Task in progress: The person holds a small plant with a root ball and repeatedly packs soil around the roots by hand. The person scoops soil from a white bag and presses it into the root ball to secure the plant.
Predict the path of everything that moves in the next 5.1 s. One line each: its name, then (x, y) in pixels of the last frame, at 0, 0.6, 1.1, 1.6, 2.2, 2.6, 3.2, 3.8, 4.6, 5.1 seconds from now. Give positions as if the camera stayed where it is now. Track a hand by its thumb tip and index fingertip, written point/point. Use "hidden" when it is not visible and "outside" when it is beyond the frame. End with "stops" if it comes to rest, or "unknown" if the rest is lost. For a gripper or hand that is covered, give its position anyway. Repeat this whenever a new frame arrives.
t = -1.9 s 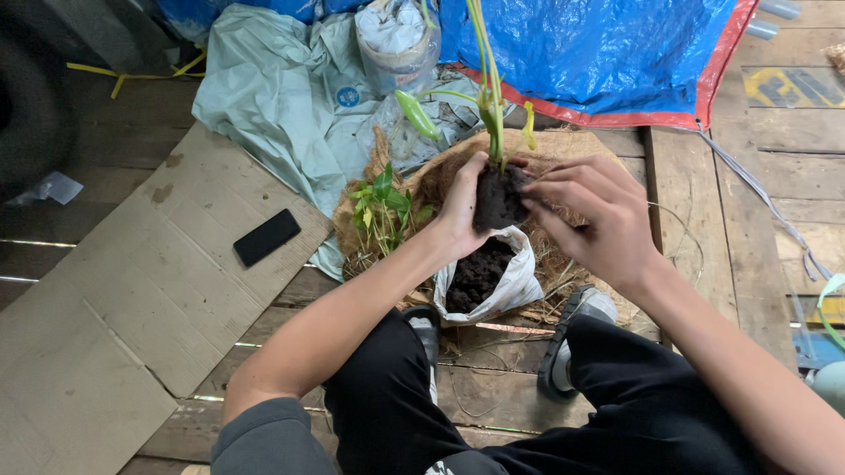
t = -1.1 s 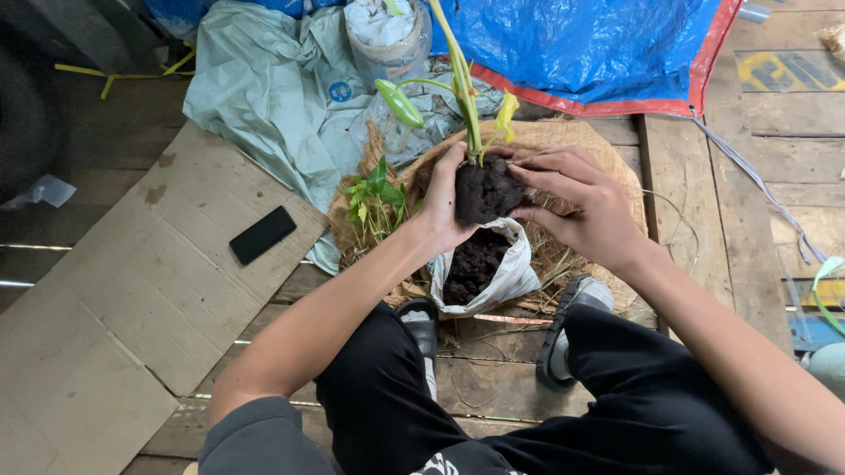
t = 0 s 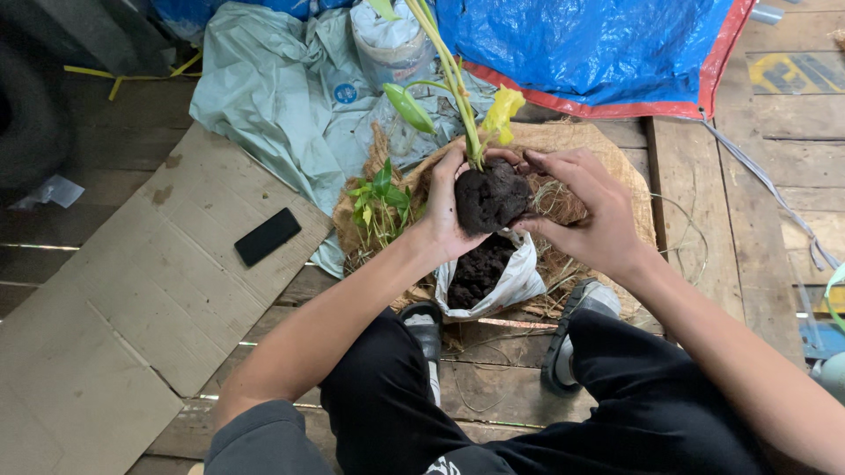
leafy plant with soil root ball: (488, 191) (483, 183) (479, 183) (478, 181) (482, 183) (486, 183) (487, 194) (477, 197) (468, 198) (470, 203)
left hand: (466, 137)/(512, 160) (454, 133)/(503, 148) (451, 136)/(498, 152) (446, 134)/(492, 147) (457, 135)/(501, 147) (458, 140)/(502, 148) (471, 156)/(502, 164) (460, 156)/(492, 166) (449, 151)/(483, 164) (456, 156)/(486, 169)
right hand: (518, 226)/(534, 157) (527, 202)/(550, 173) (536, 198)/(543, 182) (550, 159)/(543, 127) (524, 187)/(521, 158) (520, 201)/(513, 160) (518, 221)/(502, 186) (506, 226)/(487, 196) (502, 237)/(482, 202) (505, 239)/(484, 215)

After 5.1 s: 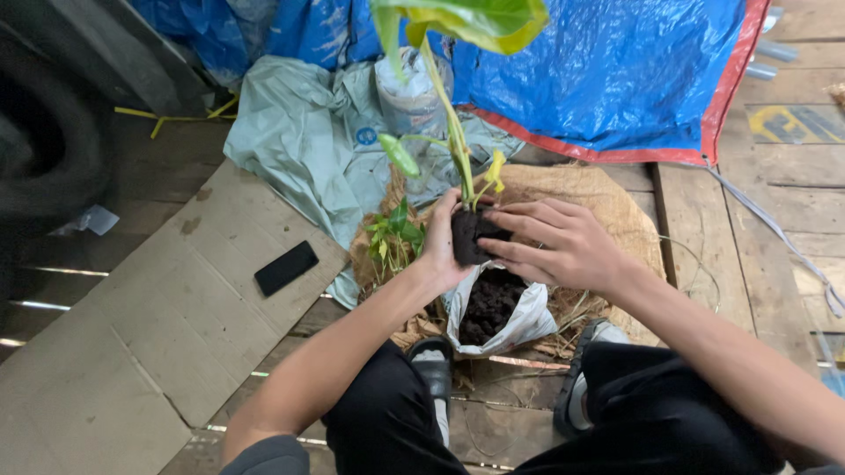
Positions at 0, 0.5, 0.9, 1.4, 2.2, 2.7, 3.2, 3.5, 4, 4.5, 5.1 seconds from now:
leafy plant with soil root ball: (471, 231) (472, 222) (484, 222) (498, 217) (504, 211) (506, 212) (496, 228) (491, 240) (440, 231) (487, 239) (487, 252)
left hand: (459, 189)/(487, 201) (459, 183)/(486, 192) (467, 181)/(495, 190) (481, 176)/(505, 189) (484, 173)/(514, 182) (489, 170)/(521, 183) (477, 187)/(504, 194) (471, 203)/(500, 209) (412, 217)/(431, 204) (462, 218)/(479, 207) (464, 223)/(492, 226)
right hand: (502, 264)/(482, 241) (508, 255)/(489, 226) (515, 254)/(507, 215) (529, 254)/(521, 209) (527, 242)/(527, 194) (530, 244)/(531, 201) (520, 250)/(520, 211) (519, 250)/(526, 192) (416, 243)/(416, 189) (471, 230)/(476, 205) (468, 255)/(485, 206)

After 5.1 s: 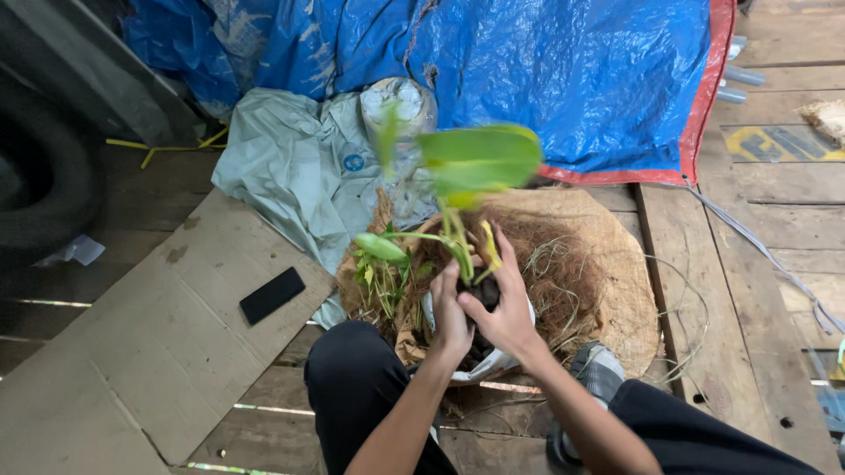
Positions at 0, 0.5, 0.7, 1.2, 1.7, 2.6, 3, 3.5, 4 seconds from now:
left hand: (454, 260)/(482, 262) (464, 261)/(487, 257) (440, 258)/(451, 230) (437, 255)/(454, 229) (427, 264)/(439, 237) (426, 263)/(447, 238) (425, 260)/(435, 233) (431, 263)/(455, 242) (429, 263)/(458, 261)
right hand: (459, 297)/(474, 245) (476, 292)/(479, 241) (467, 284)/(471, 251) (459, 285)/(455, 266) (454, 298)/(463, 261) (457, 301)/(464, 265) (456, 296)/(452, 273) (448, 307)/(458, 260) (490, 280)/(476, 245)

